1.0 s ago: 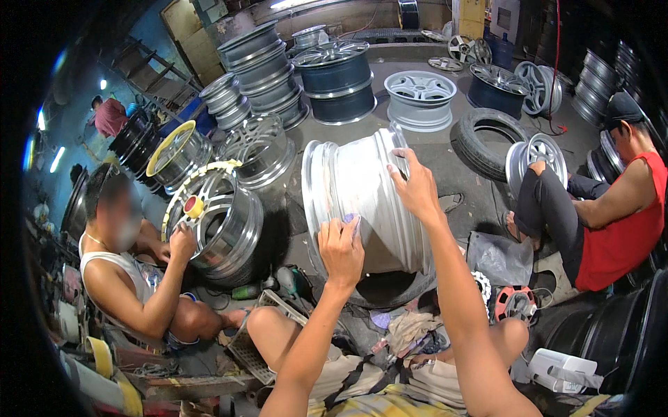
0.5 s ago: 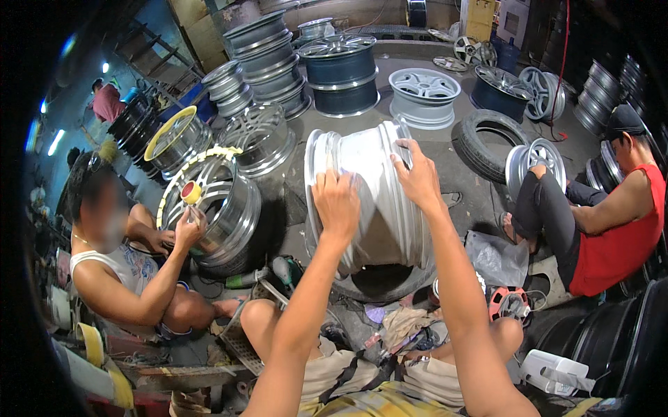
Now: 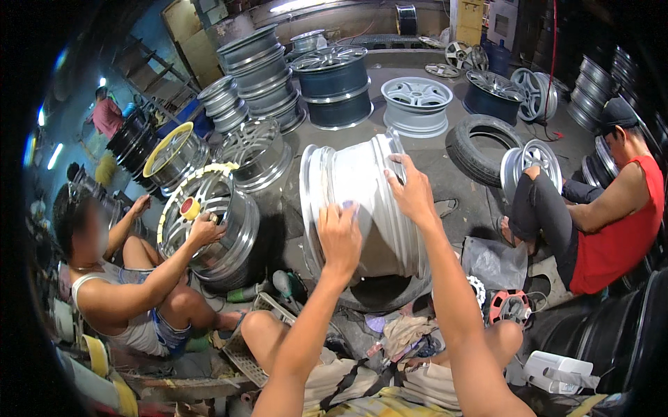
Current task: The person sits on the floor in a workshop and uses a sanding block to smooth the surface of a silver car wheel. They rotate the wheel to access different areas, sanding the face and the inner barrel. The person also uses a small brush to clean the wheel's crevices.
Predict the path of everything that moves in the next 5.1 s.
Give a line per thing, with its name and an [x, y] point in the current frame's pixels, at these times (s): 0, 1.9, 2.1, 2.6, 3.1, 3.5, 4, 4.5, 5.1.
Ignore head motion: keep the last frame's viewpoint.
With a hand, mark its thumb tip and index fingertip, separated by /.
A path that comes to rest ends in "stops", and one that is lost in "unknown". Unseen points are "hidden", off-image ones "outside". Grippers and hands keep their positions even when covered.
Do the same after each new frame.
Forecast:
purple sandpaper piece: [349, 206] [344, 213] [353, 225] [373, 252] [389, 256] [402, 247] [397, 231] [368, 201] [369, 200]
left hand: [356, 214]/[354, 207] [352, 220]/[349, 216] [346, 188]/[343, 184] [381, 258]/[379, 251] [389, 252]/[395, 253] [375, 218]/[366, 195] [310, 192]/[301, 209] [319, 187]/[328, 207] [320, 189]/[329, 214]
right hand: [388, 171]/[394, 158] [390, 170]/[394, 156] [387, 167]/[392, 152] [391, 167]/[396, 153] [392, 260]/[398, 251] [405, 245]/[410, 247] [391, 242]/[398, 236] [364, 211]/[361, 193] [362, 205]/[361, 191]

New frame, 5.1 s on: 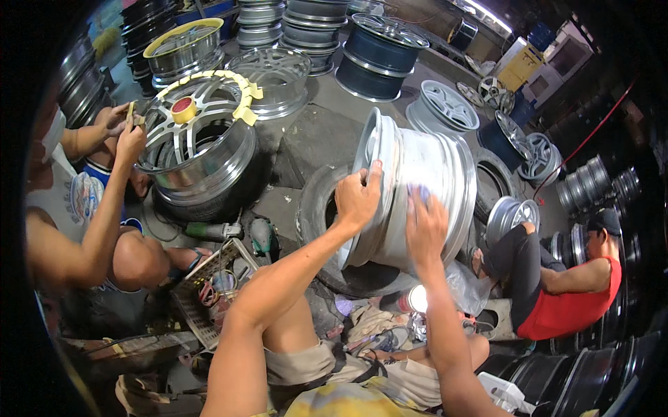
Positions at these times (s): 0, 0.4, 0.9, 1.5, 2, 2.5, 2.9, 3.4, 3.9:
purple sandpaper piece: [419, 195] [414, 206] [419, 181] [418, 190] [421, 210] [410, 187] [397, 253] [370, 319] [371, 334]
left hand: [377, 162]/[366, 189] [379, 165]/[369, 190] [383, 167]/[372, 191] [382, 167]/[371, 190] [380, 167]/[369, 192] [376, 167]/[367, 189] [374, 165]/[361, 190] [434, 222]/[430, 196] [367, 153]/[359, 160]
right hand: [410, 196]/[414, 183] [407, 206]/[410, 192] [414, 198]/[417, 174] [416, 200]/[414, 176] [414, 213]/[415, 195] [404, 203]/[406, 183] [394, 256]/[396, 243] [369, 328]/[373, 318] [369, 338]/[372, 330]

